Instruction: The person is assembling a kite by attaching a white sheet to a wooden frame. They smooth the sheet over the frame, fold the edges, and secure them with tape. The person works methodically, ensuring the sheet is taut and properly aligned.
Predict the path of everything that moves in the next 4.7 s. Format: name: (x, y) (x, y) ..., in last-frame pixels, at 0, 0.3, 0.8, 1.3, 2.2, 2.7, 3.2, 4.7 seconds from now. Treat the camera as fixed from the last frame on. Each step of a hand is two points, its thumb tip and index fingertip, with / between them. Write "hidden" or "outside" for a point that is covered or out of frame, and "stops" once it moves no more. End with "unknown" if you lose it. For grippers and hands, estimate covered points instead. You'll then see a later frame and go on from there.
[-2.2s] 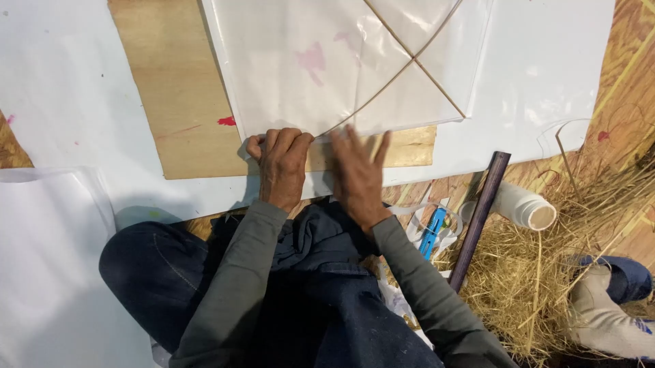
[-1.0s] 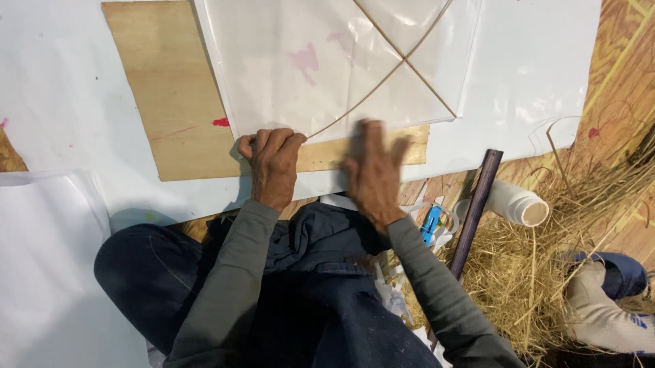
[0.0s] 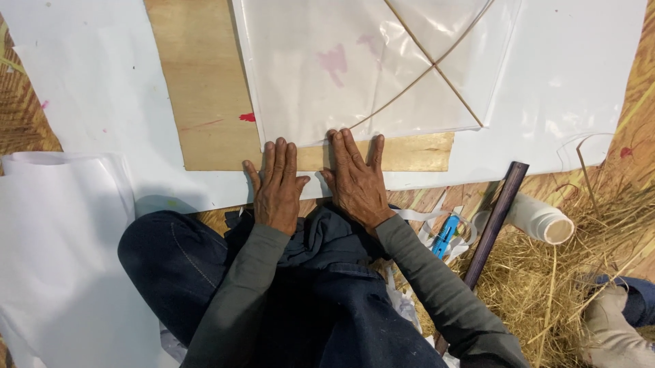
white kite with crossed wooden sticks: (368, 56) (368, 56) (368, 56) (368, 56) (368, 56) (368, 56) (368, 56) (316, 47)
left hand: (309, 177)/(292, 146) (301, 175)/(291, 146) (291, 184)/(281, 158) (265, 147)/(223, 128) (267, 140)/(227, 121) (263, 140)/(226, 122) (266, 141)/(224, 121) (349, 155)/(348, 124)
right hand: (320, 168)/(331, 135) (299, 132)/(311, 97) (260, 110)/(275, 65) (254, 112)/(266, 68) (431, 78)/(466, 38) (237, 120)/(240, 76) (351, 104)/(360, 55) (427, 135)/(461, 111)

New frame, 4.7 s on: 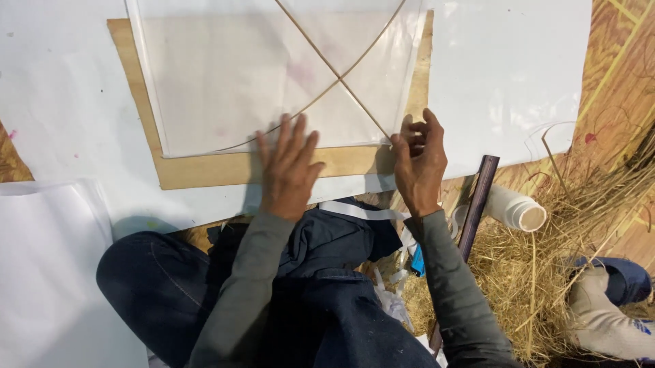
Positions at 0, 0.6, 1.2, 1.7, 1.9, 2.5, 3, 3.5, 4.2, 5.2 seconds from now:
left hand: (323, 161)/(319, 131) (356, 142)/(350, 120) (351, 140)/(349, 122) (339, 143)/(346, 126) (336, 143)/(347, 126) (350, 148)/(350, 125) (365, 150)/(367, 147) (353, 150)/(364, 152) (361, 155)/(372, 146) (345, 154)/(352, 143)
right hand: (395, 136)/(425, 111) (382, 140)/(404, 112) (371, 139)/(407, 106) (376, 136)/(426, 105) (360, 135)/(415, 102) (455, 179)/(495, 160) (494, 219)/(524, 214) (484, 216)/(515, 221) (398, 170)/(400, 155) (395, 165)/(390, 142)

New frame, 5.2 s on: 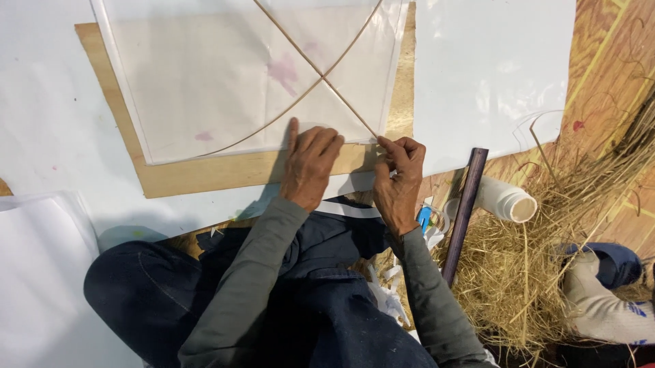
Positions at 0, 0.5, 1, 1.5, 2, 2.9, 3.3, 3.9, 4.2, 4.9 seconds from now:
left hand: (335, 153)/(340, 141) (317, 149)/(315, 150) stops
right hand: (385, 162)/(379, 139) (342, 171)/(330, 147) (331, 170)/(322, 146) (329, 168)/(320, 144) (378, 161)/(367, 143) (393, 161)/(379, 144) (385, 156)/(370, 144) (384, 160)/(369, 147) (393, 157)/(381, 148) (345, 161)/(331, 151)

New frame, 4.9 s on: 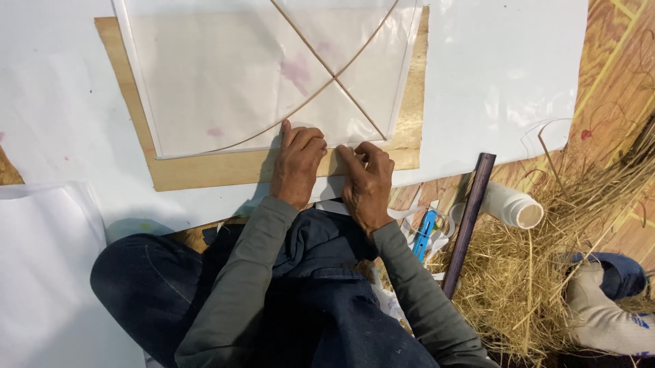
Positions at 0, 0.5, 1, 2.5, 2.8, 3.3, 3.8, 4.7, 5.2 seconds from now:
white kite with crossed wooden sticks: (268, 59) (268, 59) (268, 59) (269, 49) (271, 47) (277, 34) (276, 21) (276, 8) (273, 27)
left hand: (328, 149)/(326, 148) (327, 149)/(325, 149) (327, 149)/(325, 148) (326, 151)/(324, 151) (326, 149)/(324, 150) (328, 150)/(325, 150) (328, 151)/(326, 149) (319, 154)/(327, 139) (316, 160)/(326, 139)
right hand: (355, 160)/(341, 150) (377, 158)/(367, 143) (352, 162)/(340, 146) (401, 158)/(391, 141) (399, 161)/(386, 145) (388, 165)/(375, 156) (385, 230)/(386, 218) (371, 233)/(379, 225) (375, 229)/(375, 223)

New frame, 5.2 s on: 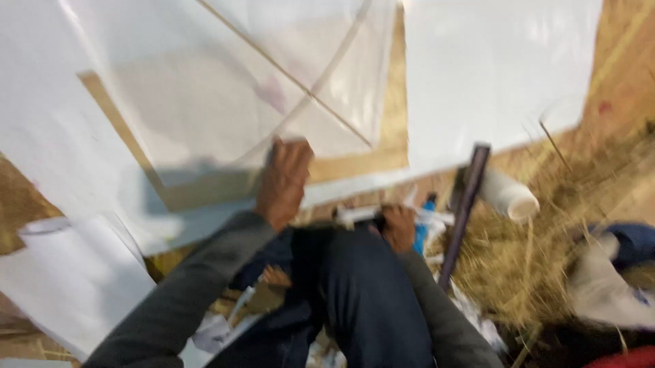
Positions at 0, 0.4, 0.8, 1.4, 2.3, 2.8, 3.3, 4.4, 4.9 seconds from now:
white kite with crossed wooden sticks: (241, 59) (237, 56) (228, 48) (234, 45) (242, 56) (231, 57) (226, 52) (222, 59) (226, 62)
left hand: (305, 176)/(312, 158) (304, 173)/(308, 159) (304, 186)/(309, 171) (306, 172)/(312, 161) (309, 188)/(314, 170) (258, 184)/(256, 174) (254, 178)/(251, 178) (258, 170)/(266, 162) (263, 173)/(270, 166)
right hand: (377, 222)/(377, 214) (389, 203)/(388, 191) (385, 192)/(385, 169) (414, 214)/(418, 184) (338, 205)/(344, 182) (329, 192)/(348, 162) (335, 192)/(367, 164) (333, 176)/(321, 154) (319, 178)/(316, 158)

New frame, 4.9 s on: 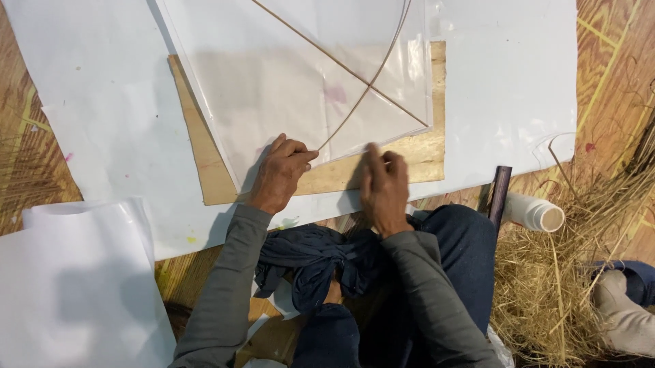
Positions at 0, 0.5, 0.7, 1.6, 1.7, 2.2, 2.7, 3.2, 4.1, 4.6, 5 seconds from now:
white kite with crossed wooden sticks: (304, 55) (303, 56) (303, 58) (304, 80) (307, 90) (304, 101) stops
right hand: (368, 167)/(368, 146) (386, 162)/(391, 138) (331, 186)/(330, 162) (559, 204)/(562, 200) (549, 214)/(565, 219) (514, 220)/(539, 216) (527, 226)/(546, 221) (538, 216)/(556, 222) (309, 195)/(314, 164) (309, 197)/(315, 164) (378, 157)/(393, 133)

